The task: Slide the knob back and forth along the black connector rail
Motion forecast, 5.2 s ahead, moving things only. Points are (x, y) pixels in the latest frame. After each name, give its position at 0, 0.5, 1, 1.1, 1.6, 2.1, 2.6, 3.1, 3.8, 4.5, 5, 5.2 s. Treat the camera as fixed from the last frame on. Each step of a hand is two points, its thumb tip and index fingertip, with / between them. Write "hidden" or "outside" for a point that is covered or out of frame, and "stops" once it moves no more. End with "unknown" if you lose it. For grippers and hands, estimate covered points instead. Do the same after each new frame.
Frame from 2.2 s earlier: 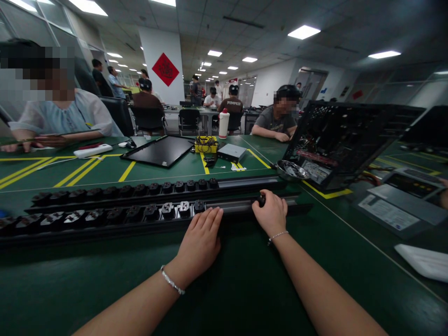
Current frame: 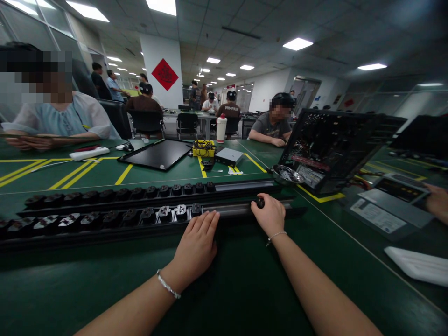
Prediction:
right hand: (255, 202)/(257, 198) (257, 204)/(258, 197) (257, 204)/(258, 197) (257, 204)/(258, 196) (257, 204)/(257, 198) (259, 203)/(258, 201) (259, 203)/(258, 201) (260, 204)/(260, 197) (262, 203)/(261, 197) (262, 204)/(266, 195) stops

